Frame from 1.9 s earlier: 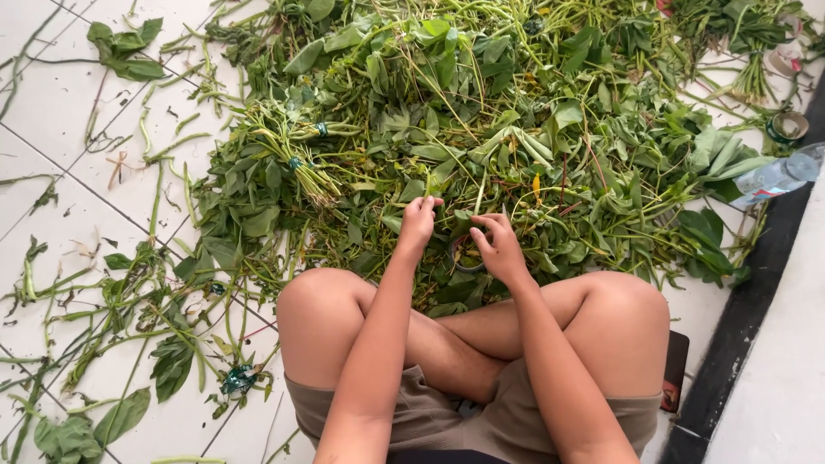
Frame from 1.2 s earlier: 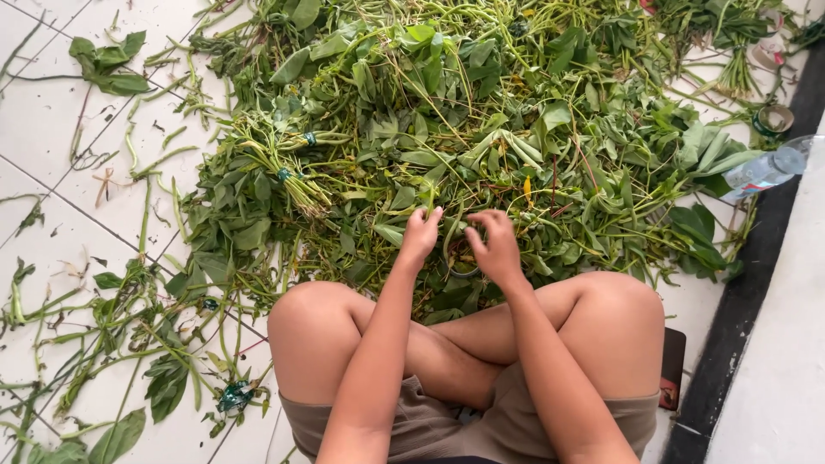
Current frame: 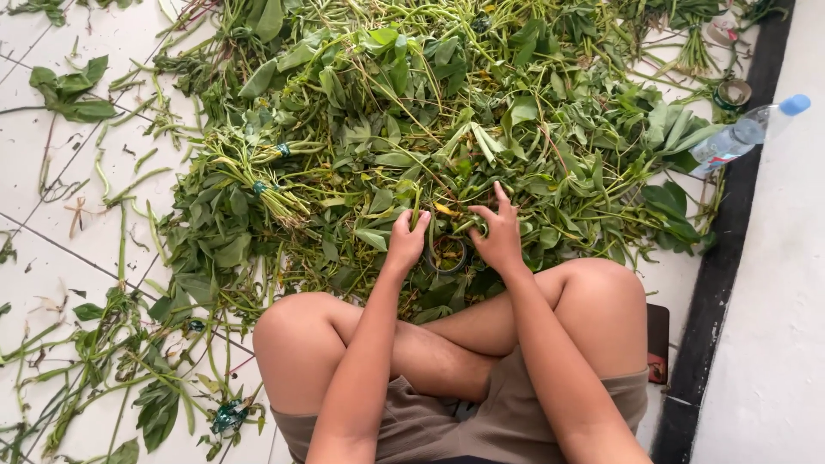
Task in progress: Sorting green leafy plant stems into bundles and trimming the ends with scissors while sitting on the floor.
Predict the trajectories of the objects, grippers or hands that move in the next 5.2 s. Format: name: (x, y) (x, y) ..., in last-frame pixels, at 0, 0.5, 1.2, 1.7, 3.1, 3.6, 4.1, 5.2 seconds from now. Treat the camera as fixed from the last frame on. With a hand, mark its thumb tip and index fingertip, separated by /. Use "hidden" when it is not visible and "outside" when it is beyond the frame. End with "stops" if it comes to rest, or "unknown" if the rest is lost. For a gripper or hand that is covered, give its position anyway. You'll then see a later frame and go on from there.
bunch of green stems: (416, 204) (426, 202) (423, 202) (420, 201) (348, 180) (339, 177) (363, 201) (406, 186)
left hand: (427, 215)/(428, 218) (433, 214)/(440, 216) (431, 214)/(437, 216) (429, 212)/(435, 213) (358, 185)/(368, 184) (352, 185)/(360, 180) (381, 204)/(372, 205) (424, 191)/(423, 191)
right hand: (474, 228)/(470, 209) (496, 220)/(514, 198) (503, 197)/(525, 190) (532, 146)/(531, 131) (587, 165)/(602, 154) (570, 163)/(623, 133) (477, 187)/(495, 162) (513, 165)/(506, 182)

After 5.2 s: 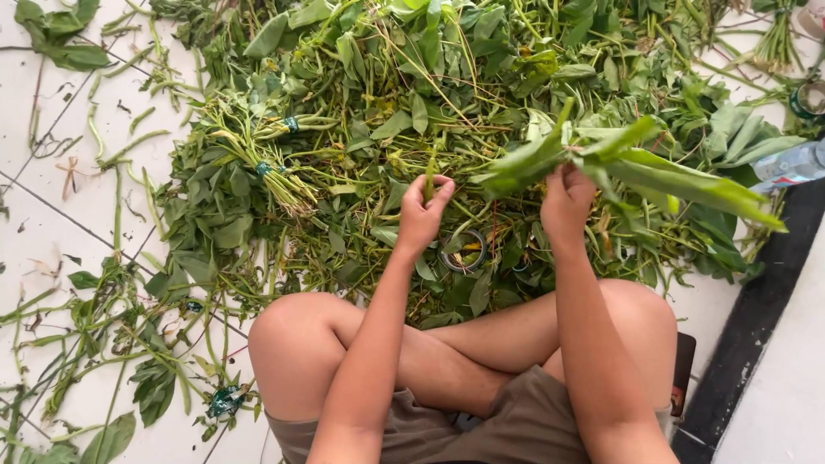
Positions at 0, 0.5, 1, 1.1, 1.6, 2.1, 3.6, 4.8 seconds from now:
bunch of green stems: (431, 177) (430, 178) (431, 173) (433, 174) (351, 160) (374, 172) (465, 185) (498, 170)
sprig with large leaves: (606, 161) (554, 185) (590, 183) (609, 178) (643, 174) stops
left hand: (451, 185)/(449, 183) (452, 187)/(456, 180) (461, 188)/(453, 186) (463, 188)/(456, 184) (390, 161)/(386, 161) (414, 173)/(409, 174) (454, 205)/(451, 193) (438, 199)/(439, 201)
right hand: (560, 165)/(549, 185) (491, 197)/(487, 196) (561, 177)/(554, 164) (575, 171)/(569, 159) (609, 151)/(609, 153) (534, 170)/(512, 168) (460, 220)/(456, 217) (496, 192)/(484, 196)

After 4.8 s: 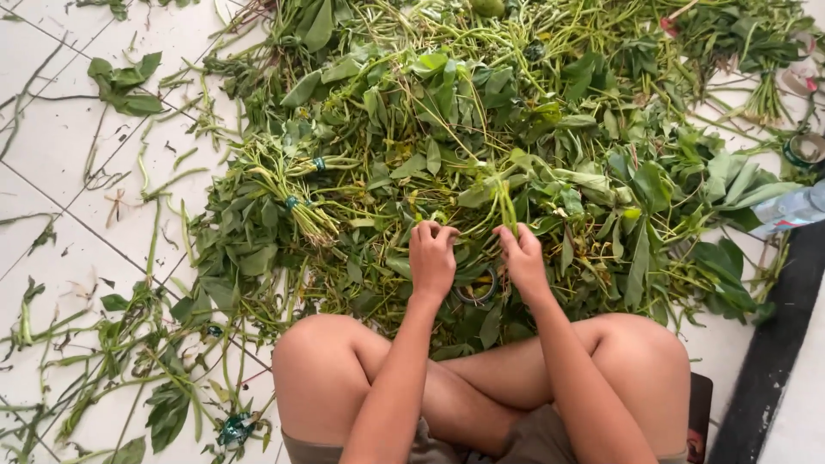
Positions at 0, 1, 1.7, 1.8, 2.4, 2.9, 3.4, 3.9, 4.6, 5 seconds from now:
bunch of green stems: (508, 210) (510, 224) (508, 238) (506, 238) (473, 238) (473, 228) (477, 219) (505, 200) (470, 221) (455, 219)
left hand: (453, 236)/(454, 238) (427, 223)/(427, 220) (487, 275)/(484, 283) (487, 275)/(479, 282) (477, 258)/(474, 250) (374, 201)/(365, 188) (366, 219)/(361, 217) (424, 219)/(427, 219) (432, 192)/(431, 191) (417, 179)/(420, 164)
right hand: (506, 230)/(495, 234) (509, 234)/(488, 226) (504, 242)/(492, 233) (501, 243)/(491, 235) (475, 254)/(467, 261) (470, 248)/(470, 256) (472, 240)/(469, 248) (497, 222)/(487, 231) (467, 236)/(463, 250) (461, 236)/(455, 250)

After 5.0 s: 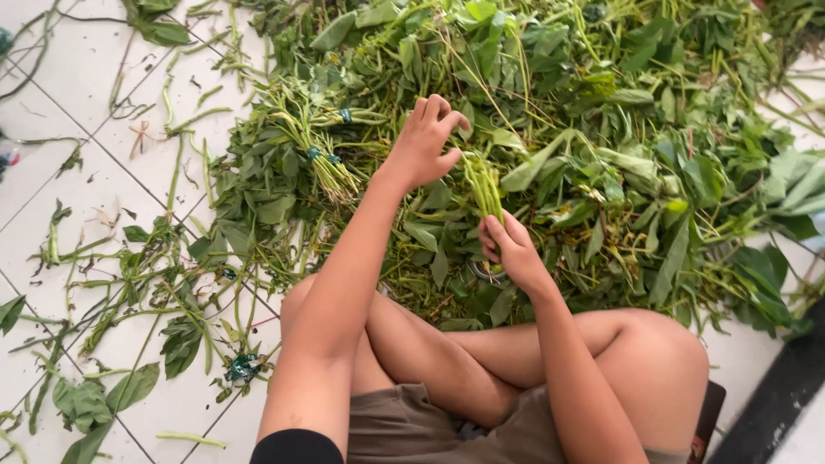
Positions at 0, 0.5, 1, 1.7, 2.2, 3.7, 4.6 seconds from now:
bunch of green stems: (487, 196) (538, 177) (518, 185) (534, 183) (539, 186) (533, 194) (511, 196)
left hand: (451, 150)/(456, 134) (370, 172)/(366, 160) (363, 149)/(372, 145) (344, 128)/(360, 115) (433, 162)/(452, 161) (420, 143)/(412, 146) (401, 154)/(404, 152)
right hand: (492, 215)/(483, 230) (549, 196)/(516, 193) (518, 202)/(500, 211) (534, 205)/(515, 214) (538, 203)/(518, 211) (529, 210)/(512, 211) (509, 216)/(493, 217)

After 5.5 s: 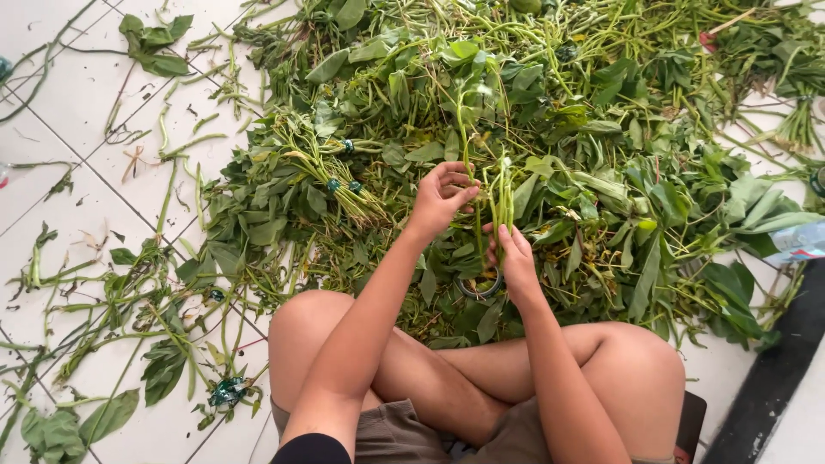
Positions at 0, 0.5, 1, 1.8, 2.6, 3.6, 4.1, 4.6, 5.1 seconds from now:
bunch of green stems: (503, 206) (500, 210) (505, 210) (494, 213) (494, 211) (500, 209) (531, 196) (502, 205) (532, 195)
long thin green stem: (469, 174) (473, 184) (488, 181) (470, 188) (469, 188) (476, 188) (516, 158) (475, 182) hidden
left hand: (476, 191)/(467, 167) (479, 198)/(464, 180) (425, 162)/(411, 164) (417, 173)/(390, 179) (363, 129)/(372, 110) (412, 175)/(395, 165) (413, 165)/(415, 163) (463, 210)/(460, 215) (451, 211)/(443, 199)
right hand: (503, 226)/(484, 230) (497, 232)/(491, 241) (507, 228)/(492, 236) (496, 234)/(483, 241) (495, 232)/(483, 240) (502, 230)/(491, 237) (532, 217)/(512, 220) (502, 225)/(491, 232) (534, 213)/(518, 208)

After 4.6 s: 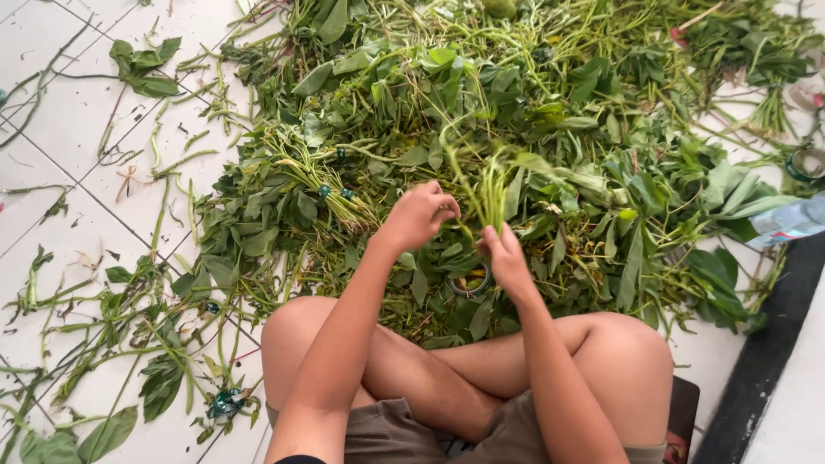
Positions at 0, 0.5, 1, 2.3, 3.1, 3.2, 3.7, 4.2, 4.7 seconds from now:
bunch of green stems: (491, 204) (518, 193) (542, 196) (531, 198) (523, 200) (519, 201) (497, 208) (520, 200) (488, 228)
left hand: (452, 210)/(450, 215) (442, 212)/(434, 201) (441, 183)/(432, 174) (417, 152)/(414, 134) (395, 102)/(357, 62) (424, 141)/(401, 113) (477, 233)/(489, 229) (470, 227)/(458, 203) (455, 211)/(440, 199)
right hand: (492, 223)/(482, 231) (521, 210)/(506, 206) (541, 215)/(529, 214) (532, 213)/(518, 213) (522, 216)/(509, 215) (519, 216)/(506, 216) (501, 225)/(492, 220) (515, 220)/(502, 227) (492, 242)/(485, 248)

